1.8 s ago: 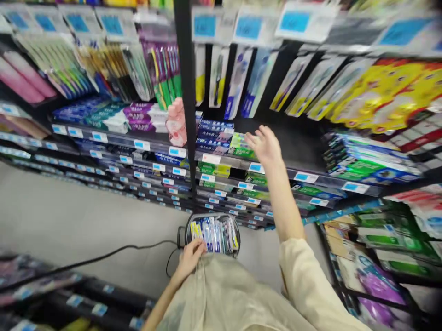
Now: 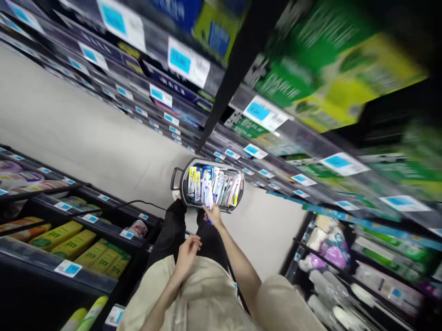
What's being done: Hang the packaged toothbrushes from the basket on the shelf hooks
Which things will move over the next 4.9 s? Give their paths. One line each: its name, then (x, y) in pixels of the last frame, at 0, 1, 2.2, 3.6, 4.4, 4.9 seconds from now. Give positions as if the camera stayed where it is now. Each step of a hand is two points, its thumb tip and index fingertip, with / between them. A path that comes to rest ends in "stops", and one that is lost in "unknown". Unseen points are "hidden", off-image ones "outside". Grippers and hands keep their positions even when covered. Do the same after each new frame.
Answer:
white and blue toothbrush pack: (209, 200) (308, 253) hidden hidden hidden hidden
right hand: (204, 201)/(208, 201) outside (360, 306)/(324, 266) (300, 287)/(284, 267) (233, 221)/(232, 221) (208, 195)/(207, 193)

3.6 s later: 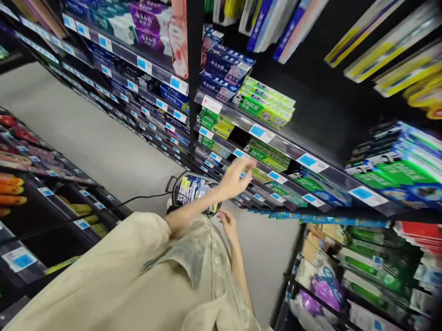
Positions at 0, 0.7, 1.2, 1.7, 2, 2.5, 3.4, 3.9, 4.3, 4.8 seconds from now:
white and blue toothbrush pack: hidden hidden (193, 190) (193, 191) (192, 191) (178, 185) (175, 183) (177, 181) (178, 179) (185, 177)
white and blue toothbrush pack: hidden hidden hidden hidden hidden hidden (192, 191) (192, 192) (196, 190) (209, 191)
left hand: (247, 172)/(255, 165) (193, 212)/(195, 216) (177, 209)/(180, 213) (172, 208)/(174, 212) (170, 203)/(172, 207) (173, 192)/(174, 191) (175, 190)/(175, 189) (177, 188)/(176, 187) (178, 181)/(178, 182) (186, 174)/(186, 173)
right hand: (220, 213)/(217, 211) (205, 212)/(204, 213) (192, 199)/(192, 198) (191, 199)/(192, 197) (192, 196)/(193, 196) (179, 200)/(179, 200) (190, 197)/(190, 194) (189, 199)/(189, 197) (193, 194)/(196, 195) (198, 192)/(201, 195)

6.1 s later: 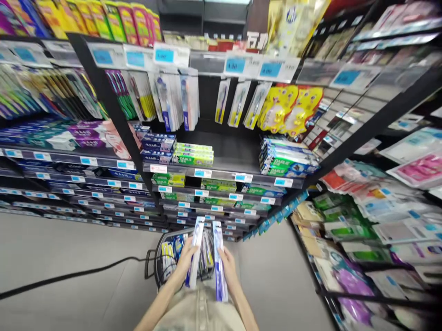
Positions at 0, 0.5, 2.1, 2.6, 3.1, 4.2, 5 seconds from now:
white and blue toothbrush pack: (195, 250) (192, 238) (182, 232) (171, 214) (168, 220) (182, 113) (184, 107)
white and blue toothbrush pack: (220, 260) (205, 228) (186, 107) (181, 102) (181, 102) hidden hidden
left hand: (199, 244)/(200, 239) (195, 246)/(192, 236) (186, 238)/(183, 231) (175, 215)/(164, 206) (167, 220)/(165, 213) (202, 255)/(208, 245) (191, 259)/(199, 254)
right hand: (217, 248)/(213, 245) (207, 226)/(204, 217) (186, 122)/(191, 121) (192, 223)/(191, 217) (178, 242)/(183, 230) (180, 125)/(186, 112) (185, 126)/(194, 117)

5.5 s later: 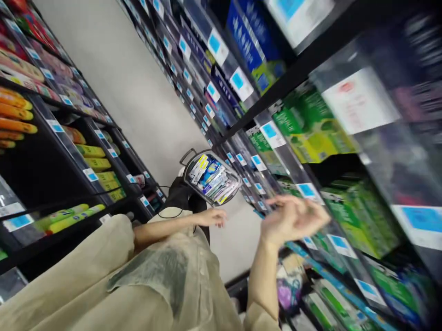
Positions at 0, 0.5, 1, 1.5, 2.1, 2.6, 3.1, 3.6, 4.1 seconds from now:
white and yellow toothbrush pack: hidden (202, 168) (202, 168) (202, 169) (185, 180) (180, 187) (187, 186) (181, 171) (162, 159)
left hand: (221, 220)/(227, 221) (202, 180)/(201, 179) (191, 176)/(191, 175) (184, 168)/(183, 167) (181, 180)/(189, 175) (177, 185)/(187, 176) (175, 199)/(179, 192) (172, 184)/(180, 172) (159, 157)/(162, 174)
right hand: (289, 199)/(302, 201) (206, 193)/(206, 193) (205, 177)/(205, 177) (199, 177)/(200, 177) (194, 182)/(195, 182) (182, 190)/(186, 186) (218, 187)/(217, 183) (176, 179)/(180, 180) (174, 176)/(174, 176)

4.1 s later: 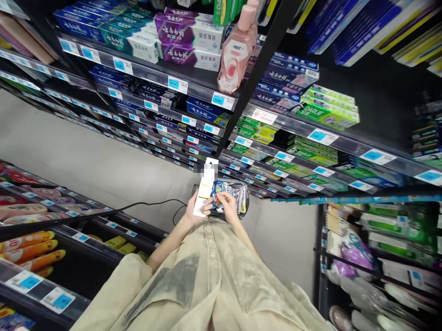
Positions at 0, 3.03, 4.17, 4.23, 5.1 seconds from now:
white and yellow toothbrush pack: (206, 188) outside outside stops
right hand: (217, 194)/(215, 196) outside outside outside unknown

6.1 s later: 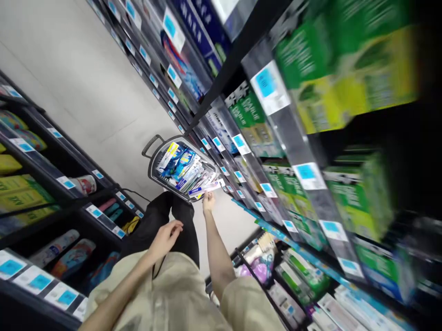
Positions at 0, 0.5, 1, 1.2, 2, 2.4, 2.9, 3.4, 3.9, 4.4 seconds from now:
pink and purple toothbrush pack: (207, 188) (174, 225) (218, 271) outside hidden hidden hidden hidden hidden hidden
left hand: (180, 226)/(184, 226) (163, 228)/(168, 224) (204, 264)/(194, 247) (208, 260)/(201, 242) (177, 270)/(182, 241) (172, 266)/(179, 239) (168, 259)/(177, 236) (159, 271)/(166, 260) (162, 259)/(172, 254) (181, 243)/(186, 242)
right hand: (208, 189)/(206, 192) (183, 214)/(178, 210) (201, 265)/(197, 241) (245, 291)/(230, 249) unknown

